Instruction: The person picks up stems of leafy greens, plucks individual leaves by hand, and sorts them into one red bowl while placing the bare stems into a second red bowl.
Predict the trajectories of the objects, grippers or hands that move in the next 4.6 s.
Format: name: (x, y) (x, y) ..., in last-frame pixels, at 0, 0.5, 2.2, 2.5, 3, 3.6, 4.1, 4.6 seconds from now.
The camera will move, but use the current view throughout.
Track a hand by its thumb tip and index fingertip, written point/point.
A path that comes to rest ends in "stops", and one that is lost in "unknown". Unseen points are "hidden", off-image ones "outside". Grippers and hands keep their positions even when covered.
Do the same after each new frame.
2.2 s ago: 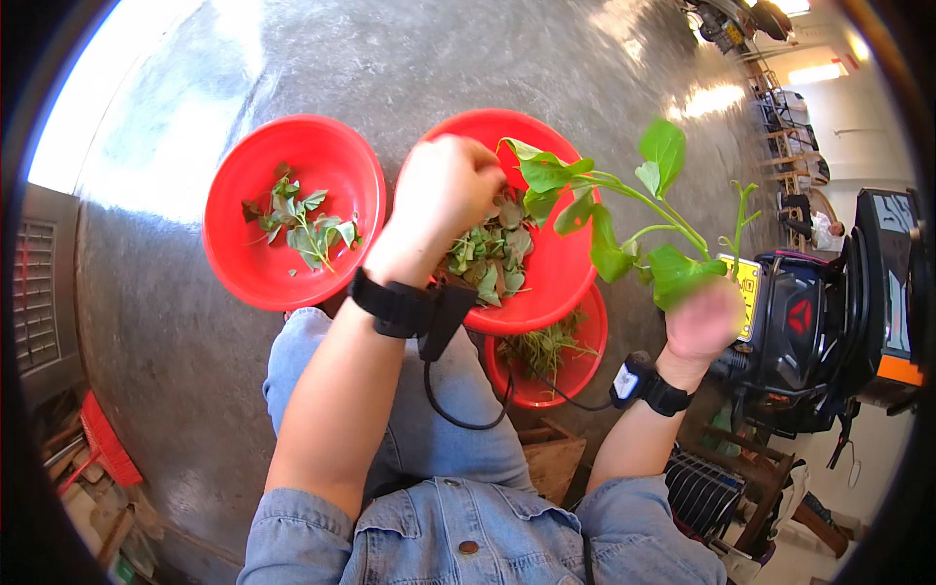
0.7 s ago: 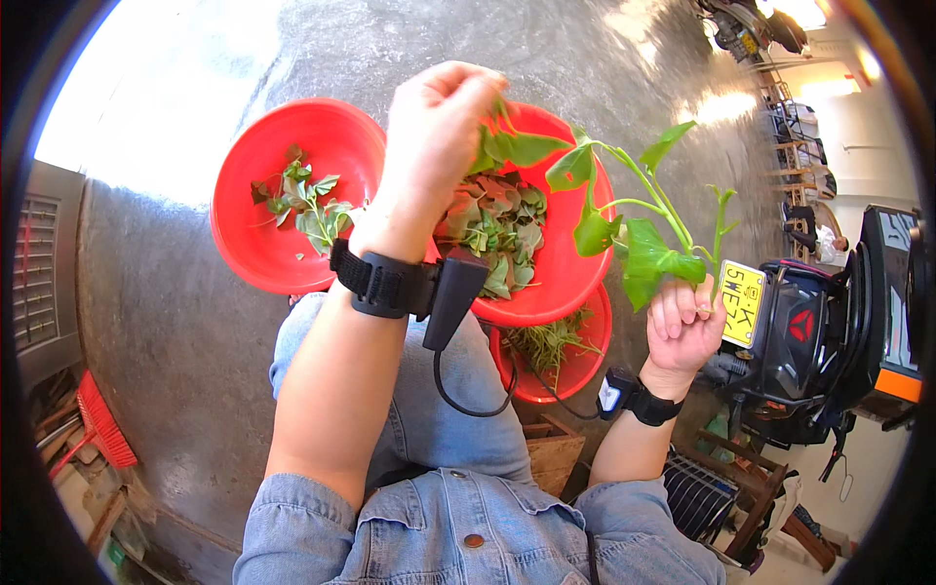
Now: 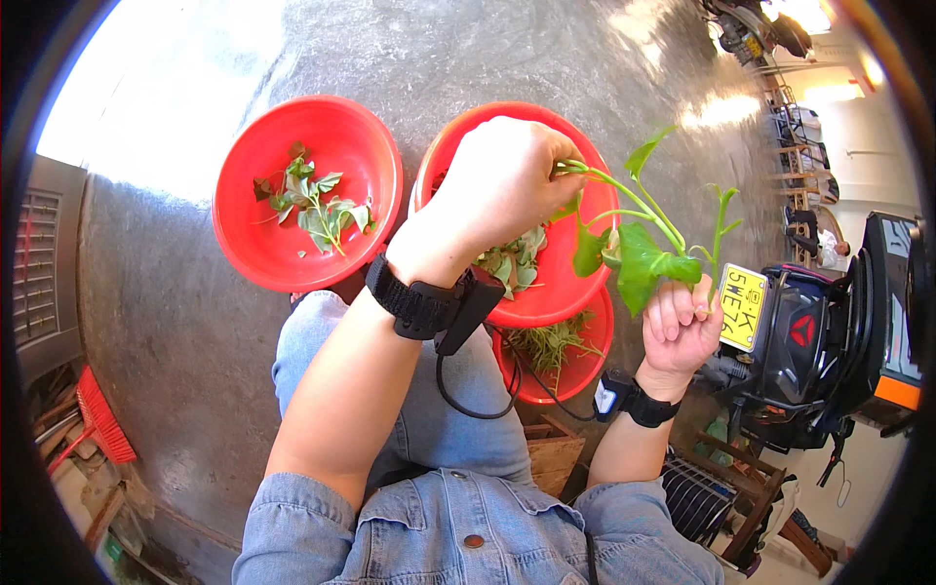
thick branched stem of leafy greens: (667, 228) (659, 222) (632, 212) (587, 223) (631, 215) (587, 221) (616, 252) (620, 243)
left hand: (571, 176)/(566, 163) (574, 156)/(563, 146) (581, 170)/(576, 159) (560, 146)/(568, 152) (573, 183)/(571, 173) (541, 126)/(551, 131) (574, 202)/(580, 189) (570, 200)/(562, 197)
right hand: (720, 286)/(702, 311) (711, 283)/(694, 312) (675, 278)/(654, 303) (621, 284)/(601, 306) (683, 282)/(662, 305) (633, 287)/(612, 312) (669, 291)/(649, 316) (667, 281)/(649, 305)

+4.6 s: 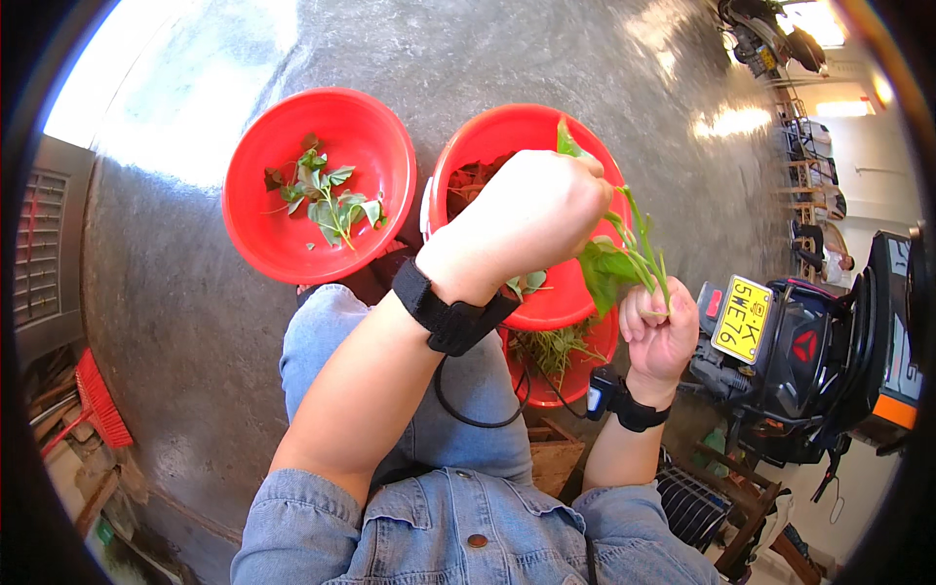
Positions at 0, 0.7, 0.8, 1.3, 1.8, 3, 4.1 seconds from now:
thick branched stem of leafy greens: (635, 252) (632, 234) (645, 231) (691, 225) (680, 228) (654, 214) (648, 196)
left hand: (588, 205)/(580, 202) (551, 103)/(556, 105) (538, 96)/(542, 100) (588, 207)/(579, 178) (626, 235)/(638, 217) (597, 152)/(590, 150) (625, 195)/(633, 200)
right hand: (679, 291)/(660, 313) (671, 287)/(649, 311) (688, 284)/(665, 309) (721, 277)/(696, 297) (716, 271)/(688, 293) (685, 267)/(661, 294) (665, 254)/(647, 283)

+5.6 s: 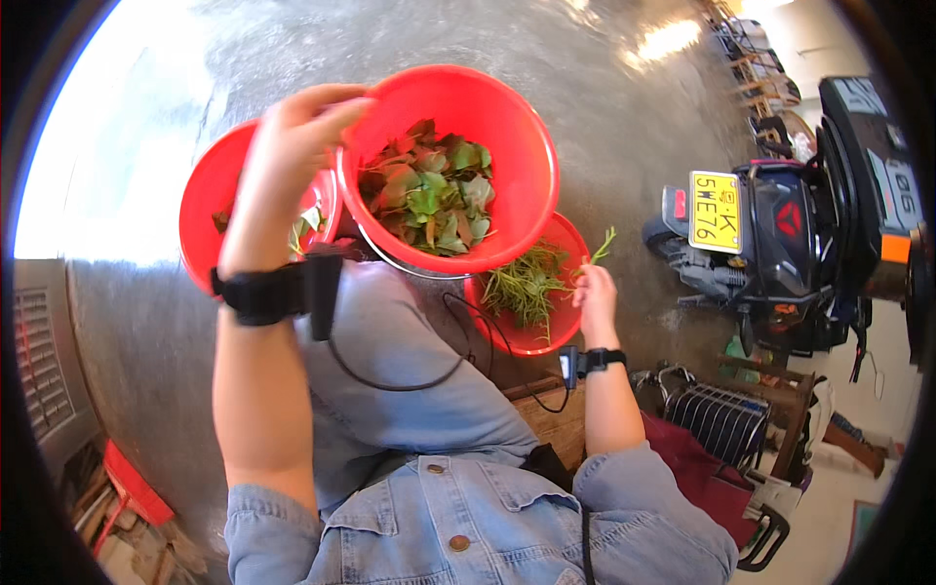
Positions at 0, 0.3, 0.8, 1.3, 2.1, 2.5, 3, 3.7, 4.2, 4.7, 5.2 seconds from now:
thick branched stem of leafy greens: (595, 256) (545, 288) hidden hidden hidden hidden hidden hidden hidden hidden hidden
thin stem of leafy greens: (304, 228) (304, 228) (304, 228) (309, 231) (265, 105) (520, 124) (519, 151) (473, 139) (507, 142) (523, 132) (530, 149)
left hand: (365, 100)/(370, 92) (164, 151)/(172, 134) (121, 198)/(129, 181) (119, 213)/(126, 201) (162, 134)/(175, 121) (429, 94)/(426, 82) (486, 138)/(485, 130) (446, 93)/(453, 94) (477, 106)/(473, 100) (402, 47)/(407, 52) (464, 127)/(465, 119)
right hand: (591, 265)/(585, 267) (530, 297)/(534, 289) (307, 250)/(306, 245) (332, 265)/(332, 264) (346, 94)/(338, 88) (615, 171)/(608, 157) (574, 164)/(573, 153) (512, 172)/(518, 154) (552, 178)/(558, 163) (587, 176)/(589, 161) (597, 186)/(597, 169)

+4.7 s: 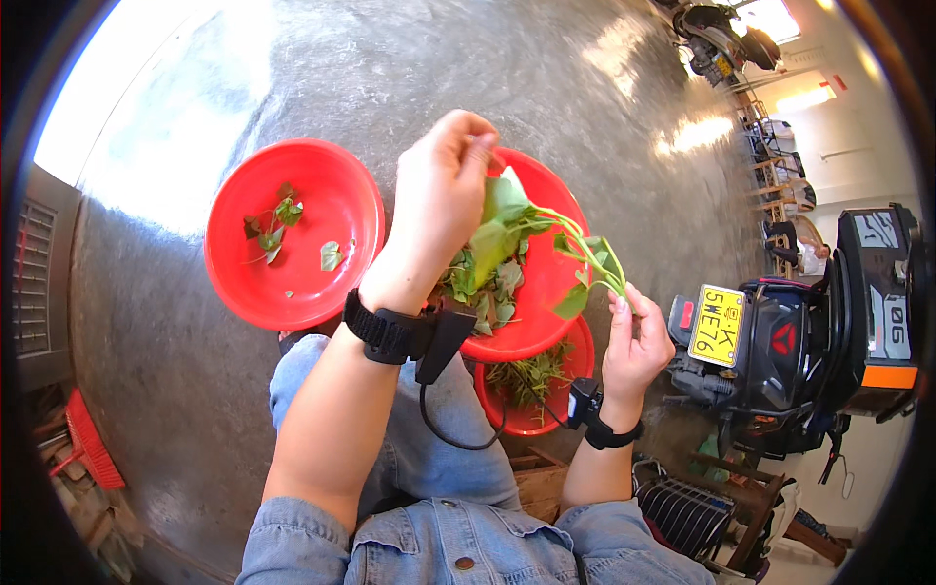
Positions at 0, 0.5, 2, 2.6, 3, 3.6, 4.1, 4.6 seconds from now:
thin stem of leafy greens: (573, 243) (579, 264) (558, 246) (594, 249) (570, 240) (549, 267) (546, 281) (552, 284)
left hand: (495, 139)/(496, 144) (527, 232)/(529, 223) (516, 191)/(514, 200) (532, 214)/(524, 204) (530, 190)/(531, 192) (504, 145)/(502, 146) (540, 255)/(544, 248) (532, 254)/(528, 252)
right hand: (621, 298)/(626, 285) (629, 309)/(633, 296) (594, 308)/(601, 299) (639, 313)/(642, 299) (601, 316)/(607, 304) (595, 321)/(602, 312) (586, 318)/(590, 307) (589, 315)/(595, 305)

